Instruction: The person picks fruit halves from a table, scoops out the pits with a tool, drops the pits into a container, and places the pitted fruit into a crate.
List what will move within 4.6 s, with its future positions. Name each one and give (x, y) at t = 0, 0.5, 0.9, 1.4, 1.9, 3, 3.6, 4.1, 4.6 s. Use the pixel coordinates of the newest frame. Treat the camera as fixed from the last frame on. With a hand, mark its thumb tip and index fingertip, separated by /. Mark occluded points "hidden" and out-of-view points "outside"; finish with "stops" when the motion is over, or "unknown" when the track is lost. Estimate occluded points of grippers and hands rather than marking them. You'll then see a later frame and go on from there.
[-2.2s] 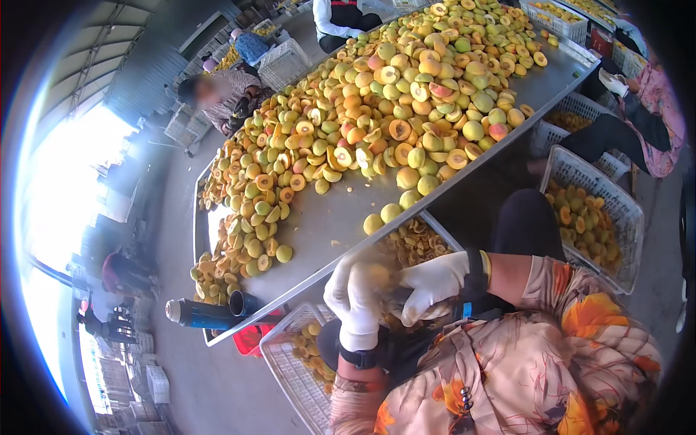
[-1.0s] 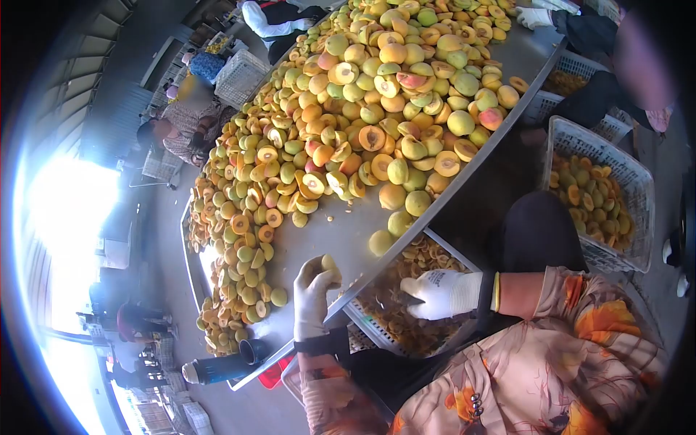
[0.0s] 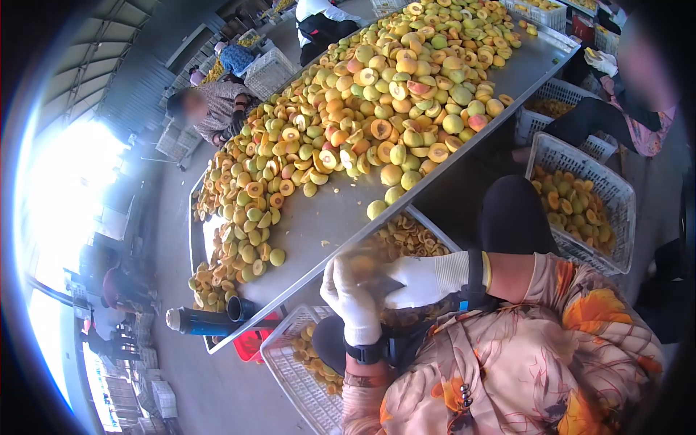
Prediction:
metal pitting tool: (385, 287) (391, 276) (396, 284) (409, 275) (379, 242) (390, 285) (390, 277) (412, 278) (398, 272)
yellow-green peach half: (362, 264) (369, 254) (314, 285) hidden hidden hidden hidden hidden hidden
yellow-green peach half: (377, 210) (377, 210) (377, 210) (378, 206) (350, 235) (365, 267) (368, 258) hidden hidden
left hand: (338, 257)/(355, 248) (347, 244)/(361, 237) (304, 275)/(311, 273) (373, 208)/(359, 200) (334, 232)/(343, 214) (337, 260)/(354, 249) (337, 245)/(365, 238) (286, 314)/(275, 311) (282, 256)/(271, 252)
right hand: (388, 304)/(373, 288) (396, 296)/(396, 292) (417, 297)/(417, 294) (423, 274)/(419, 271) (394, 260)/(393, 243) (393, 302)/(378, 293) (396, 301)/(398, 301) (427, 281)/(426, 276) (414, 274)/(414, 269)

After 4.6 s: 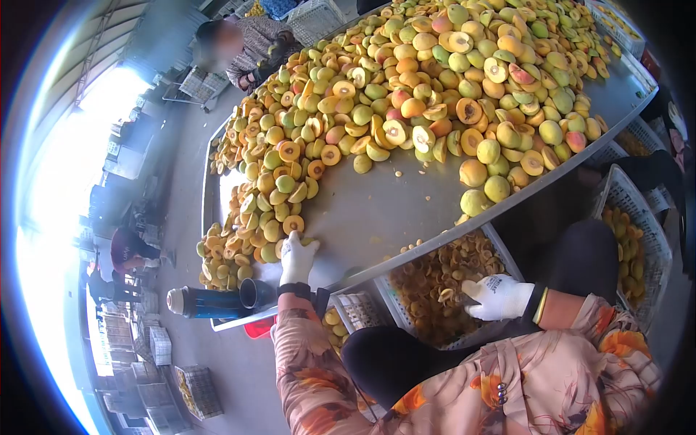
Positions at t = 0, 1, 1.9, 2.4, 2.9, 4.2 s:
metal pitting tool: (461, 298) (464, 373) (453, 356) (447, 355) (448, 344) (450, 329)
yellow-green peach half: (306, 241) (444, 365) (432, 350) (432, 341) (428, 332) (436, 318)
left hand: (316, 243)/(302, 235) (423, 379)/(427, 337) (398, 354)/(415, 326) (397, 346)/(412, 317) (394, 335)/(409, 307) (407, 313)/(424, 295)
right hand: (479, 307)/(479, 297) (456, 382)/(451, 354) (448, 370)/(435, 353) (453, 353)/(454, 334) (440, 360)/(432, 347) (443, 341)/(431, 325)

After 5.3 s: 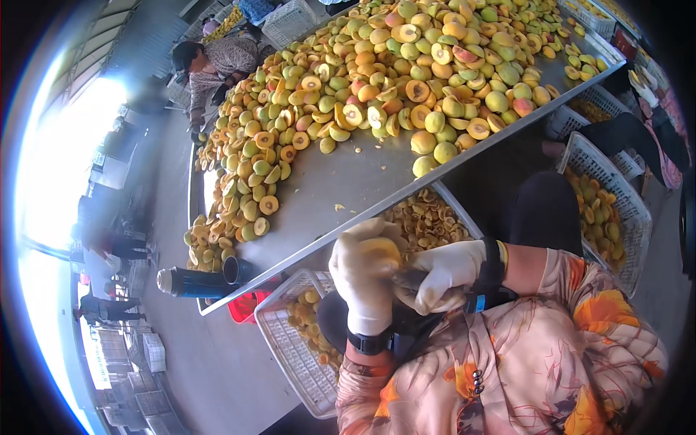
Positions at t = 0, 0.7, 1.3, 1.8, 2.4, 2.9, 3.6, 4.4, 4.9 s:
metal pitting tool: (406, 278) (428, 253) (392, 255) (389, 308) (395, 305) (396, 290) (404, 289) stops
yellow-green peach half: (261, 226) (255, 224) (261, 259) (347, 325) (356, 325) (361, 311) (365, 299) (362, 298) (359, 289)
left hand: (351, 244)/(367, 235) (262, 223)/(252, 224) (275, 251)/(271, 238) (327, 308)/(335, 273) (319, 307)/(345, 268) (332, 295)/(370, 271) (345, 273)/(381, 273) (347, 273)/(382, 273) (363, 274)/(361, 255)
right hand: (426, 313)/(430, 308) (433, 263)/(434, 252) (404, 271)/(400, 252) (387, 317)/(386, 299) (397, 307)/(400, 293) (408, 297)/(404, 280) (414, 290)/(407, 273) (408, 286)/(407, 273) (402, 298)/(399, 283)

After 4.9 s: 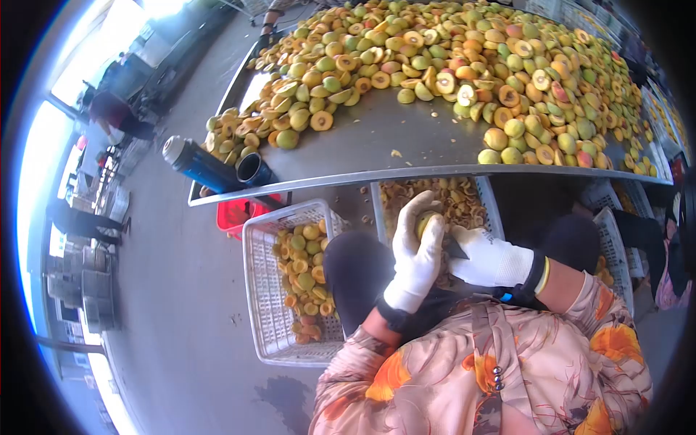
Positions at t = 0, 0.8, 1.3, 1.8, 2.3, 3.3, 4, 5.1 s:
metal pitting tool: (452, 247) (460, 251) (469, 255) (454, 251) (452, 242) (459, 243) (476, 256) (462, 239)
yellow-green peach half: (428, 225) (451, 227) (463, 230) (311, 263) hidden hidden hidden hidden
orange-yellow peach half: (321, 121) (321, 121) (321, 121) (321, 121) (324, 118) (456, 205) (471, 222) hidden
left hand: (436, 213)/(433, 197) (443, 194)/(461, 207) (447, 194)/(467, 211) (294, 237)/(308, 241) (325, 122)/(308, 115) (438, 189)/(444, 180) (454, 188)/(466, 191) (416, 158)/(409, 143)
right hand: (449, 258)/(447, 243) (467, 282)/(466, 280) (478, 289)/(476, 284) (462, 266)/(461, 257) (455, 249)/(457, 246) (454, 248)/(456, 230) (475, 291)/(476, 289) (470, 256)/(465, 248)

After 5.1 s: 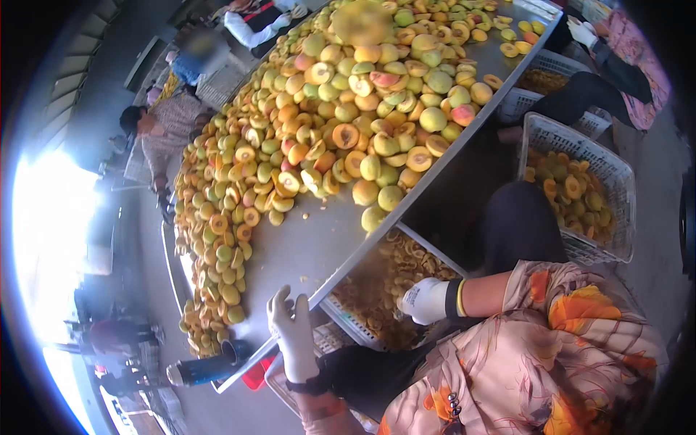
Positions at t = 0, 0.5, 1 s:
metal pitting tool: (400, 309) (384, 313) (362, 317)

